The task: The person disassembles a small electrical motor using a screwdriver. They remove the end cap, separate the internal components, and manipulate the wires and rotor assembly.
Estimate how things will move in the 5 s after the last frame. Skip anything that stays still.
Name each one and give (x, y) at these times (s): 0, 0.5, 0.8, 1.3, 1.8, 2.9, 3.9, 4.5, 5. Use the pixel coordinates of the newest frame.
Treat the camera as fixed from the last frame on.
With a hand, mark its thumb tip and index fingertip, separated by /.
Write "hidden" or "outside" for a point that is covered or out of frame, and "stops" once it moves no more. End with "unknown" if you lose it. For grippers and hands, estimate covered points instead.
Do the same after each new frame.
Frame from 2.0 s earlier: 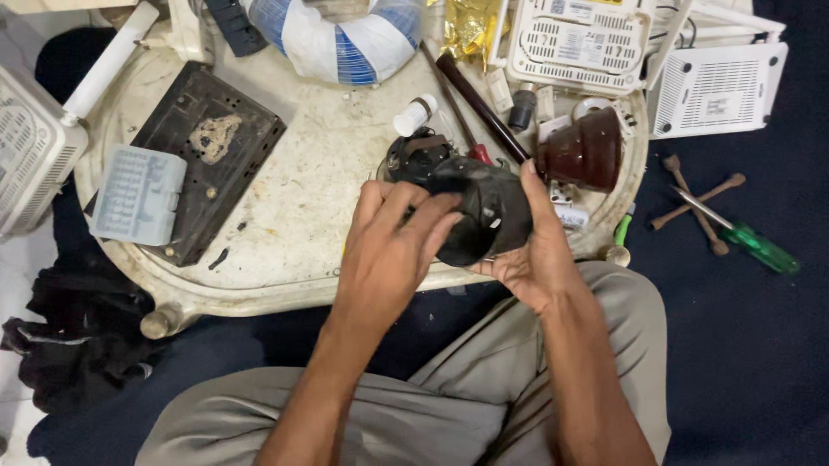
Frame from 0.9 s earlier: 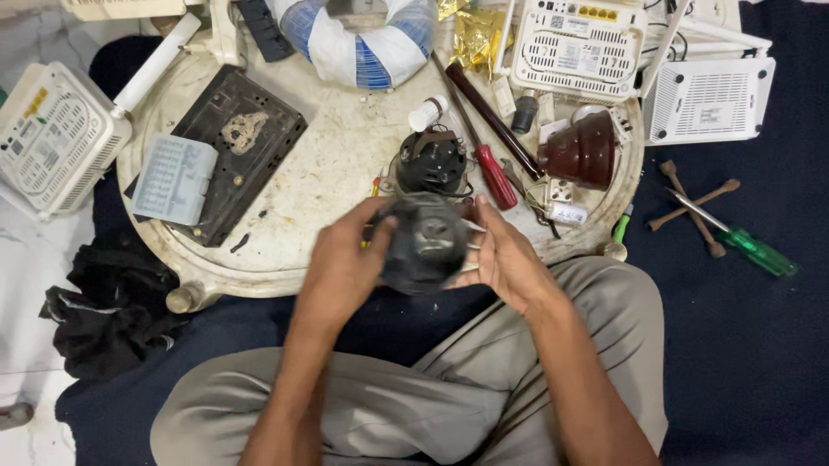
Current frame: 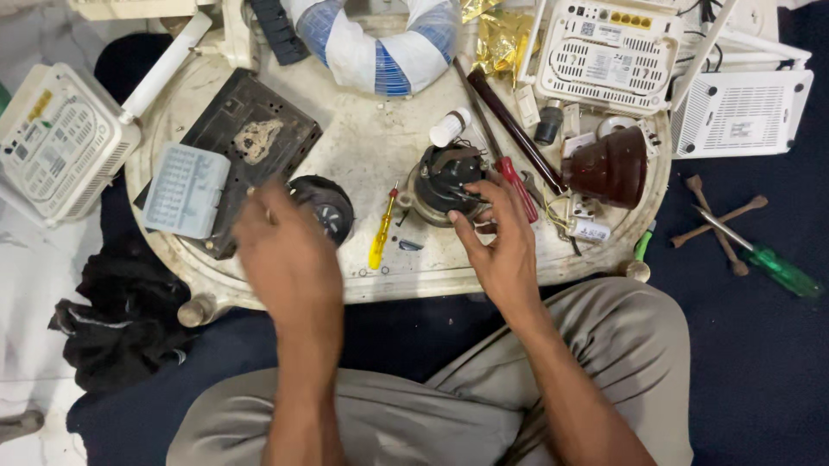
left hand: (303, 213)/(278, 185) (427, 193)/(432, 176) (419, 206)/(422, 170) (423, 213)/(421, 180) (424, 205)/(423, 187) (422, 202)/(418, 189) (426, 196)/(422, 180) stops
right hand: (454, 215)/(473, 181) (474, 230)/(474, 206) (468, 226)/(483, 179) (479, 223)/(490, 182) (480, 221)/(493, 180) (474, 217)/(487, 177) (475, 212)/(490, 173) (471, 215)/(488, 173) (469, 216)/(486, 174)

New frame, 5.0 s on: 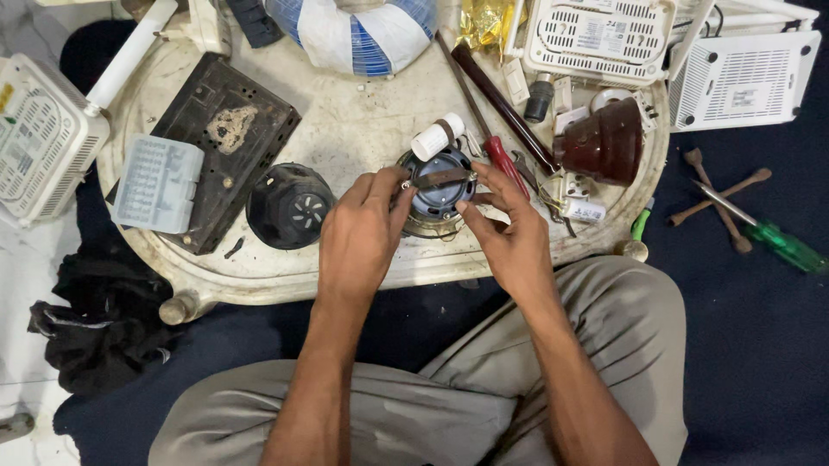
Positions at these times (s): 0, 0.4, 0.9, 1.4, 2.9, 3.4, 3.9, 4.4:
left hand: (410, 192)/(403, 173) (411, 192)/(406, 174) (411, 190)/(397, 182) (405, 189)/(400, 177) (399, 192)/(393, 183) stops

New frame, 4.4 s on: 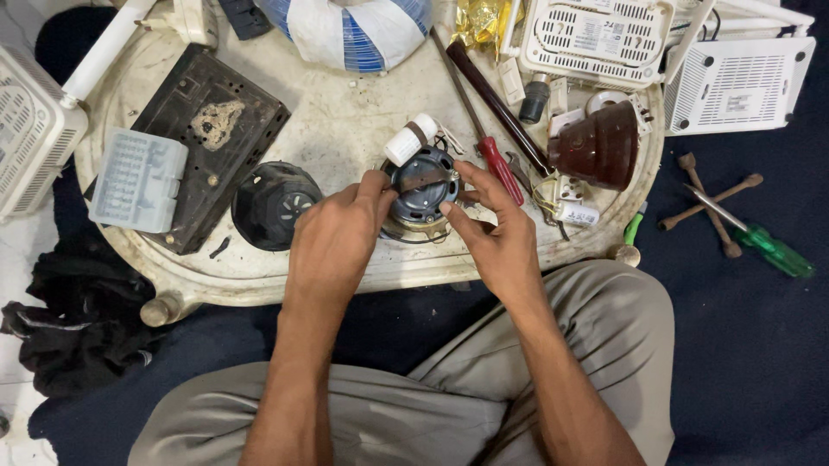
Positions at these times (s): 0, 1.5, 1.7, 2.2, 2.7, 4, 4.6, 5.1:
left hand: (389, 197)/(380, 186) (391, 189)/(380, 181) (390, 189)/(378, 184) (388, 189)/(379, 180) (407, 193)/(395, 186) (403, 194)/(404, 172) (404, 193)/(401, 174) (403, 195)/(400, 183)
right hand: (443, 209)/(460, 161) (442, 206)/(448, 156) (443, 206)/(448, 156) (441, 206)/(445, 156) (447, 189)/(453, 162) (443, 195)/(453, 175) stops

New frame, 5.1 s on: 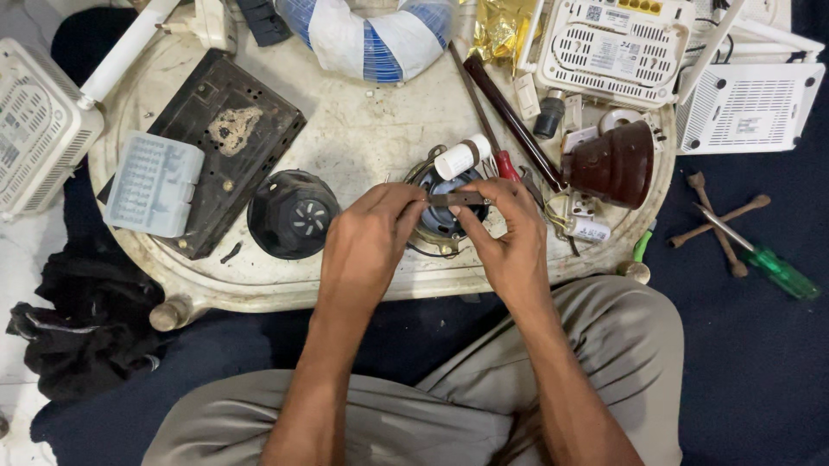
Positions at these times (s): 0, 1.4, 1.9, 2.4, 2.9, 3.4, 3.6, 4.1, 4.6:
left hand: (421, 204)/(418, 192) (408, 215)/(403, 207) (411, 213)/(397, 211) (401, 218)/(403, 202) (396, 221)/(398, 203) (404, 218)/(396, 202) (400, 220)/(400, 198) (401, 216)/(396, 202) (411, 220)/(396, 206)
right hand: (458, 210)/(468, 190) (449, 211)/(457, 187) (448, 214)/(457, 190) (447, 214)/(455, 190) (445, 216)/(452, 190) (444, 216)/(453, 190) (446, 218)/(451, 190) (442, 217)/(450, 191) (446, 214)/(457, 186)

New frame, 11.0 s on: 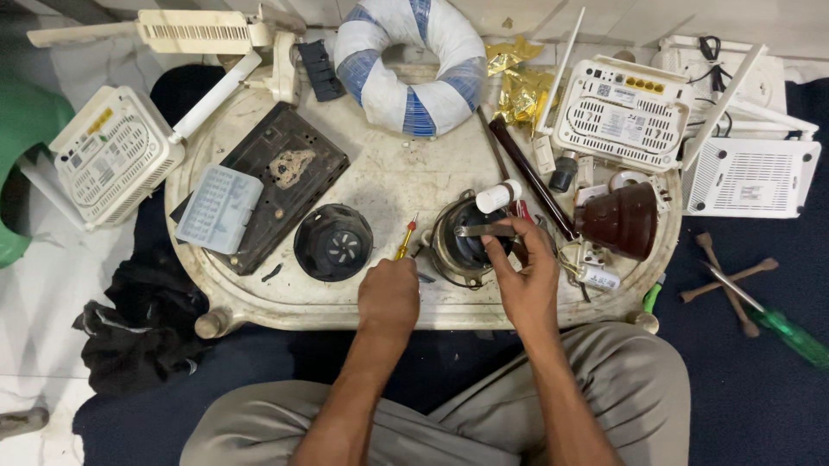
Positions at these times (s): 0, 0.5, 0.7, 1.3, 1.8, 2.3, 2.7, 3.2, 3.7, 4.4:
left hand: (403, 276)/(404, 275) (433, 236)/(433, 222) (451, 245)/(456, 228) (439, 244)/(440, 228) (457, 277)/(454, 257) (457, 270)/(449, 256) (455, 269)/(445, 254) (457, 274)/(458, 254) stops
right hand: (487, 240)/(502, 221) (468, 251)/(489, 214) (472, 253)/(498, 217) (487, 249)/(489, 234) (492, 244)/(494, 231) (488, 245)/(492, 232) (489, 246)/(493, 233) (496, 243)/(498, 230) stops

